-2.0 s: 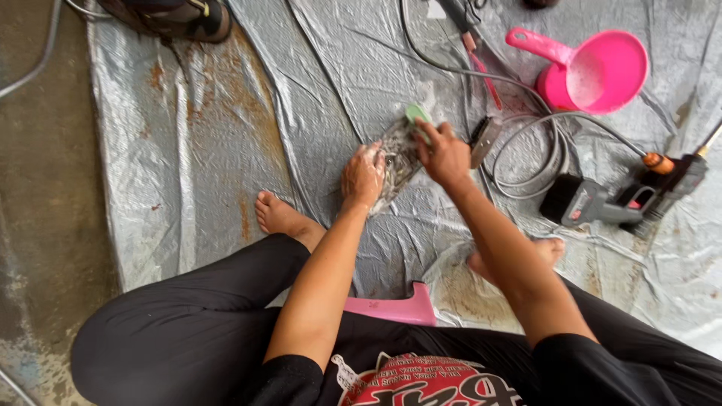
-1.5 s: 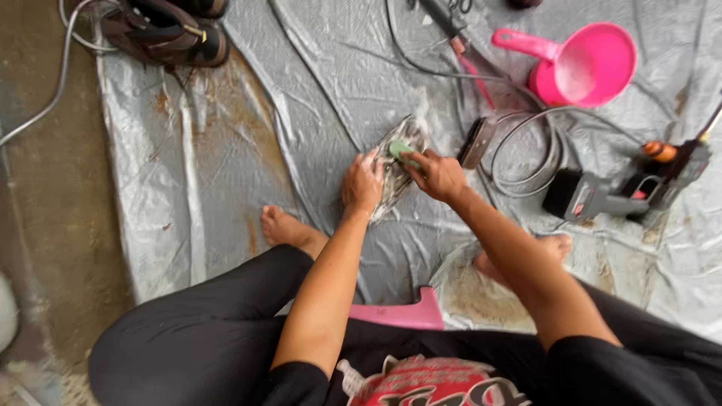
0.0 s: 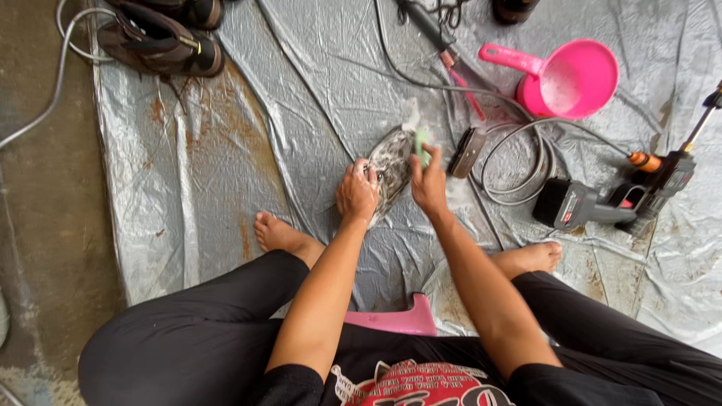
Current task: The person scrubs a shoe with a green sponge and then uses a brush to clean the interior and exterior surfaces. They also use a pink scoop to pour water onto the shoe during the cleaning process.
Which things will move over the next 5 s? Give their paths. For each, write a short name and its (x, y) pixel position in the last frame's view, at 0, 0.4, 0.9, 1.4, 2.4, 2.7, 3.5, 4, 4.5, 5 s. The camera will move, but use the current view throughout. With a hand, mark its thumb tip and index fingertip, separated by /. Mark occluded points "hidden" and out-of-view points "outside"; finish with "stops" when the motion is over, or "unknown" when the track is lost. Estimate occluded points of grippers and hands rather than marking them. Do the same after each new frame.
soapy shoe: (388, 169) (387, 169) (388, 168) (385, 170) (393, 167) (390, 171) (359, 158) (348, 157) (342, 155) (405, 149)
green scrub brush: (422, 145) (398, 116) (408, 119) (390, 141) (509, 146) (523, 145) (521, 161) (520, 170) stops
dark bristle brush: (466, 152) (466, 152) (466, 152) (466, 152) (466, 152) (466, 152) (530, 104) (537, 87) (543, 72) (549, 59)
left hand: (371, 169)/(367, 164) (386, 175)/(369, 164) (382, 177)/(365, 162) (382, 174)/(363, 165) (394, 193)/(368, 167) (394, 234)/(392, 200) (364, 218)/(347, 167) (357, 193)/(327, 162) (353, 190)/(326, 158) (382, 154)/(366, 146)
right hand: (415, 157)/(423, 146) (388, 128)/(393, 117) (387, 130)/(394, 118) (400, 164)/(399, 155) (496, 158)/(513, 140) (512, 159)/(535, 144) (528, 121)/(544, 103) (525, 91)/(545, 72) (524, 93)/(530, 81) (536, 83)/(552, 71)

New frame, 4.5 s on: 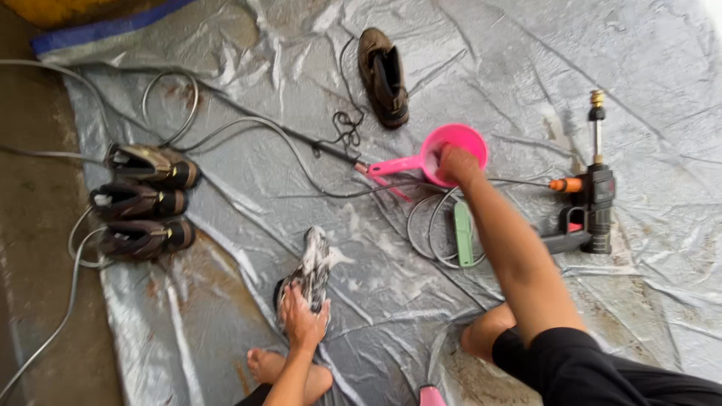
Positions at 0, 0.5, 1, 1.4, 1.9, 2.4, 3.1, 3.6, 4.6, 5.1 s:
soapy shoe: (309, 274) (351, 255) (357, 260) (362, 254) (348, 267) (344, 283) (342, 270) (348, 270) (358, 263) (357, 263)
dark bristle brush: (441, 153) (446, 140) (414, 187) (385, 232) (341, 299) (361, 255) (364, 237) (355, 278) (350, 298) (356, 278)
left hand: (328, 302)/(296, 282) (331, 267)/(320, 263) (367, 284)/(339, 284) (365, 284)/(336, 284) (359, 304)/(324, 292) (367, 309)/(325, 293) (367, 304)/(325, 287) (370, 309)/(327, 285) (378, 306)/(341, 277) (379, 308)/(338, 277)
right hand: (441, 170)/(443, 158) (445, 160)/(456, 145) (444, 166)/(452, 145) (452, 158)/(450, 152) (346, 301)/(334, 288) (358, 253)/(353, 238) (361, 240)/(358, 225) (352, 282)/(344, 266) (341, 301)/(345, 288) (343, 290)/(351, 281)

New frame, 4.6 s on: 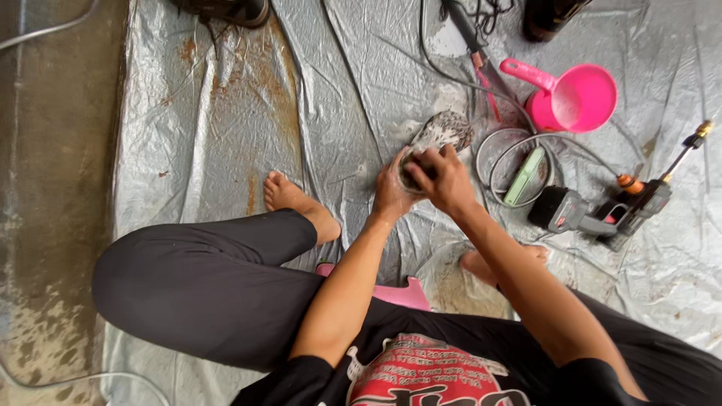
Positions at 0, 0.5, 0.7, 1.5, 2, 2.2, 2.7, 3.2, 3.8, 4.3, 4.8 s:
dark bristle brush: (422, 169) (437, 155) (417, 179) (412, 183) (434, 143) (412, 173) (419, 172) (432, 144) (425, 152) (424, 140) (404, 160)
left hand: (428, 193)/(409, 149) (428, 195)/(407, 148) (424, 190)/(405, 147) (427, 189)/(404, 146) (431, 190)/(402, 142) (431, 188)/(403, 143) (430, 190)/(404, 147) (429, 186)/(400, 139) (429, 185)/(403, 143) (427, 181)/(401, 143) (415, 172)/(395, 148)
right hand: (411, 168)/(419, 159) (416, 160)/(426, 157) (408, 177)/(415, 167) (399, 180)/(406, 173) (415, 147)/(429, 148) (397, 173)/(407, 165) (405, 167)/(414, 161) (414, 141)/(427, 136) (412, 150)/(422, 146) (409, 136)/(419, 132) (391, 163)/(400, 152)

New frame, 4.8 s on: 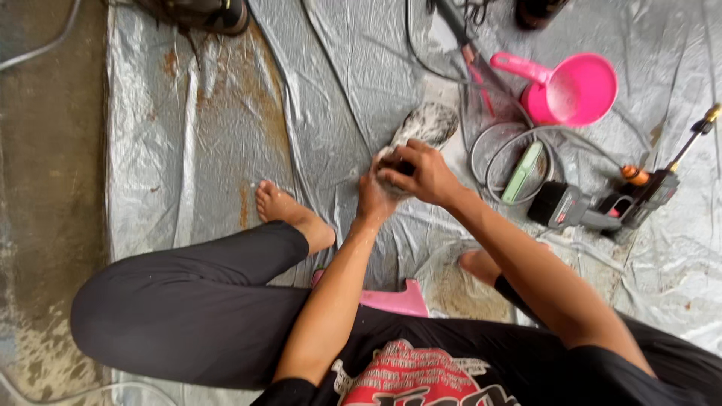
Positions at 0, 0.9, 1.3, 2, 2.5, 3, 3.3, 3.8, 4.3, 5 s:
soapy shoe: (416, 144) (417, 146) (417, 141) (419, 142) (417, 148) (419, 142) (416, 142) (410, 141) (413, 136) (399, 144)
dark bristle brush: (397, 169) (409, 160) (413, 153) (412, 173) (416, 148) (401, 151) (414, 141) (394, 153) (399, 174) (425, 202)
left hand: (410, 180)/(388, 155) (423, 182)/(393, 146) (422, 184)/(393, 150) (425, 181)/(393, 149) (422, 182)/(390, 146) (419, 178)/(394, 150) (421, 182)/(391, 149) (412, 181)/(383, 150) (409, 187)/(386, 152) (449, 135)/(425, 89)
right hand: (384, 173)/(393, 161) (394, 159)/(405, 151) (399, 157)/(408, 152) (399, 171)/(403, 160) (398, 153)/(411, 144) (389, 156)/(399, 145) (396, 146)/(410, 138) (384, 155)/(393, 145) (386, 175)/(390, 164) (413, 186)/(417, 183)

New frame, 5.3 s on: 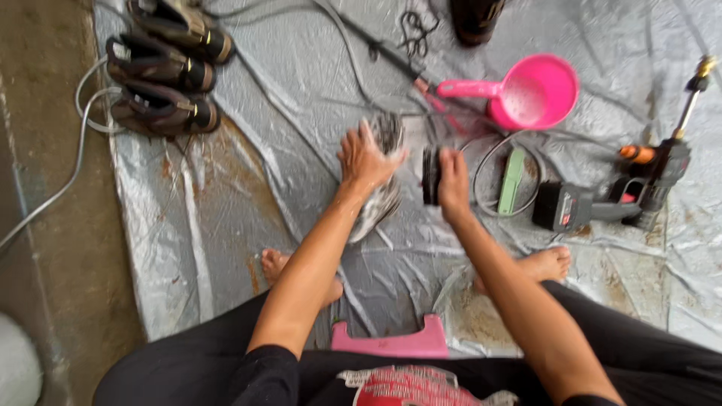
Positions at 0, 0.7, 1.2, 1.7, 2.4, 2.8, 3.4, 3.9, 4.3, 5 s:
soapy shoe: (378, 175) (406, 192) (410, 191) (429, 213) (418, 220) (420, 216) stops
dark bristle brush: (432, 176) (437, 171) (433, 171) (431, 195) (414, 211) (405, 211) (411, 223) (423, 201) (434, 202) (423, 202)
left hand: (408, 155)/(361, 128) (398, 176)/(370, 135) (394, 222)/(383, 150) (406, 244)/(390, 182) (417, 251)/(386, 203) (418, 250)/(387, 206) (418, 248)/(387, 211) (426, 255)/(389, 209) (427, 246)/(390, 206) (427, 248)/(390, 202)
right hand: (435, 160)/(433, 161) (423, 166)/(437, 149) (418, 174)/(427, 151) (415, 190)/(422, 171) (401, 206)/(409, 187) (392, 209)/(397, 195) (397, 226)/(397, 208) (407, 199)/(413, 183) (421, 187)/(430, 169) (404, 185)/(412, 178)

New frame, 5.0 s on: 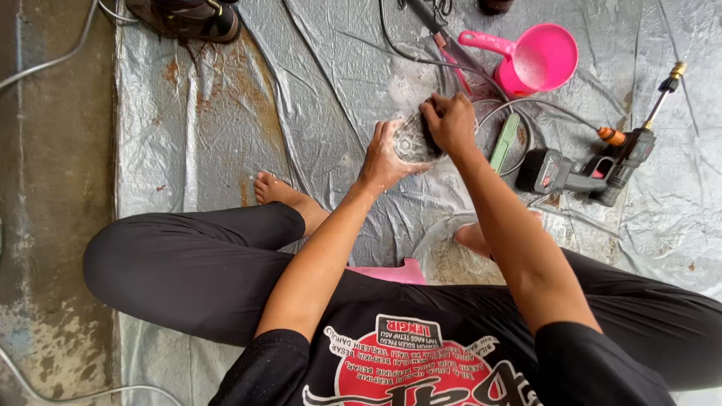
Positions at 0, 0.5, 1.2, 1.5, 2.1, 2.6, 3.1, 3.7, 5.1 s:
dark bristle brush: (431, 126) (408, 132) (440, 123) (428, 123) (405, 127) (433, 127) (441, 119) (397, 141) (432, 122)
left hand: (428, 168)/(401, 121) (420, 167)/(397, 125) (430, 168)/(400, 125) (428, 164)/(394, 124) (424, 163)/(397, 132) (429, 164)/(400, 113) (432, 166)/(411, 116) (423, 153)/(401, 116) (431, 155)/(403, 112)
right hand: (417, 105)/(425, 102) (398, 126)/(402, 115) (422, 111)/(428, 101) (415, 113)/(423, 105) (397, 124)/(400, 110) (435, 106)/(436, 95) (429, 117)/(433, 95) (399, 138)/(396, 111) (423, 120)/(426, 103)

